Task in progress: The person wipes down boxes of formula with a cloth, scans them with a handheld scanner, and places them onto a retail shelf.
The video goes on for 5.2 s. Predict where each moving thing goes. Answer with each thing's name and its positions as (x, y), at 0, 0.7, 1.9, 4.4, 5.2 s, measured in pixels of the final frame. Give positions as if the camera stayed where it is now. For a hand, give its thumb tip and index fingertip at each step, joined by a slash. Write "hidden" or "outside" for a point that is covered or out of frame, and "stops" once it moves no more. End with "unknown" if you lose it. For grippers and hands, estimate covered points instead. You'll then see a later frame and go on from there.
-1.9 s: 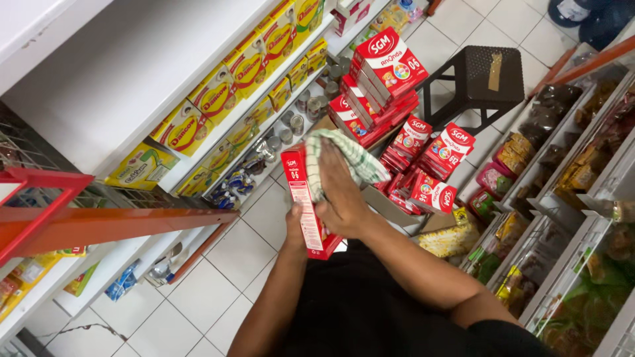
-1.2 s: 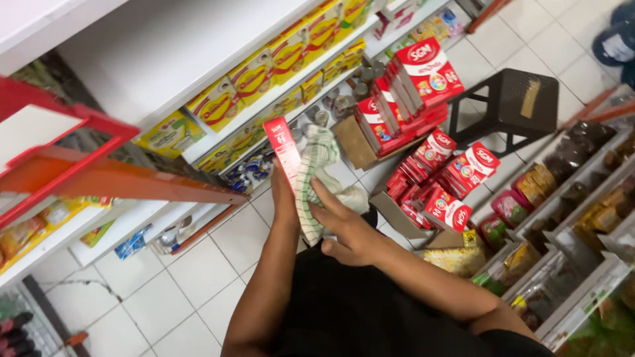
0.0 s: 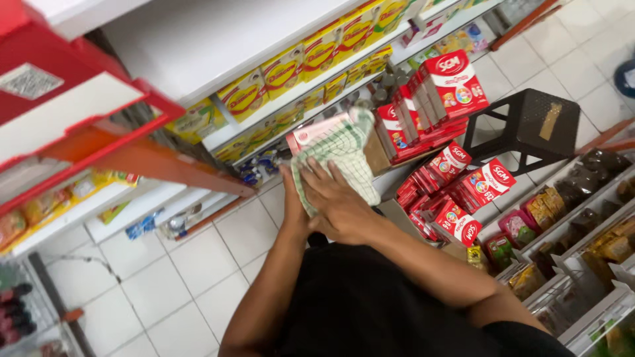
red SGM Ananda formula box: (322, 157) (294, 162) (350, 128) (303, 106) (298, 159)
green and white checked cloth: (339, 161) (317, 178) (377, 167) (460, 76) (460, 76)
black handheld barcode scanner: hidden hidden hidden outside (348, 132)
left hand: (283, 164)/(313, 151) (284, 173)/(286, 153) (339, 133)/(340, 127) (273, 115)/(281, 105) (290, 133)/(317, 125)
right hand: (308, 221)/(306, 179) (304, 193)/(313, 156) (400, 138)/(392, 150) outside (339, 158)/(337, 144)

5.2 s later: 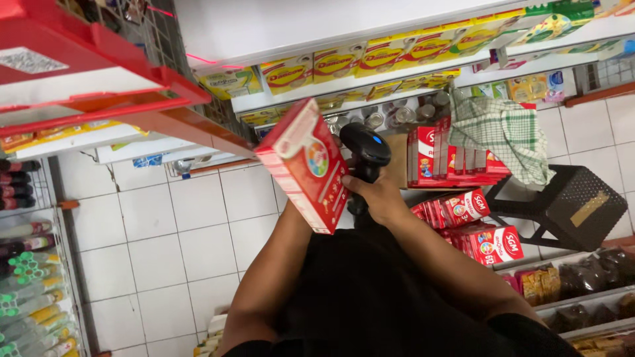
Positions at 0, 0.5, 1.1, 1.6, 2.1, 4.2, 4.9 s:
red SGM Ananda formula box: (306, 166) (315, 174) (360, 142) (364, 113) (391, 101) (298, 108) outside
black handheld barcode scanner: (364, 159) (372, 164) (455, 132) (509, 151) (488, 181) hidden outside
left hand: (307, 138)/(337, 140) (289, 148)/(328, 142) (349, 156)/(348, 142) (338, 124)/(349, 110) (365, 111)/(372, 100) (284, 105)/(314, 86) (271, 36)/(250, 17)
right hand: (345, 180)/(349, 166) (353, 185)/(358, 163) (420, 156)/(429, 132) (475, 169)/(473, 150) (469, 204)/(469, 179) outside outside

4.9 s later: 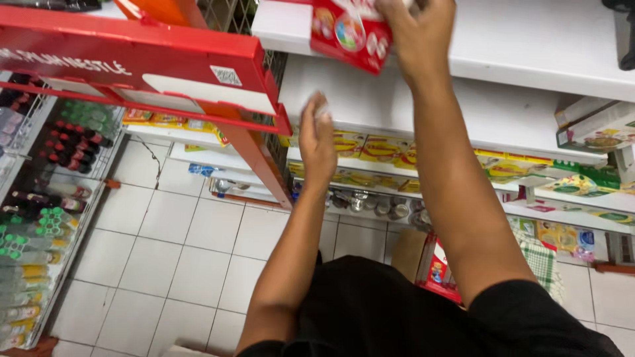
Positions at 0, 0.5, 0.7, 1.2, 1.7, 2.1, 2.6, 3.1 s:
red SGM Ananda formula box: (351, 25) (314, 9) (309, 3) outside (306, 2) (315, 1) hidden hidden
left hand: (327, 116)/(318, 96) (342, 74)/(302, 46) (346, 70)/(306, 45) (338, 57)/(298, 35) (341, 57)/(305, 33) (349, 66)/(316, 35) (325, 230)/(323, 219) (367, 301)/(363, 298)
right hand: (382, 4)/outside outside (320, 4)/outside (308, 10)/outside (318, 10)/outside (321, 13)/outside (350, 257)/(352, 253) outside

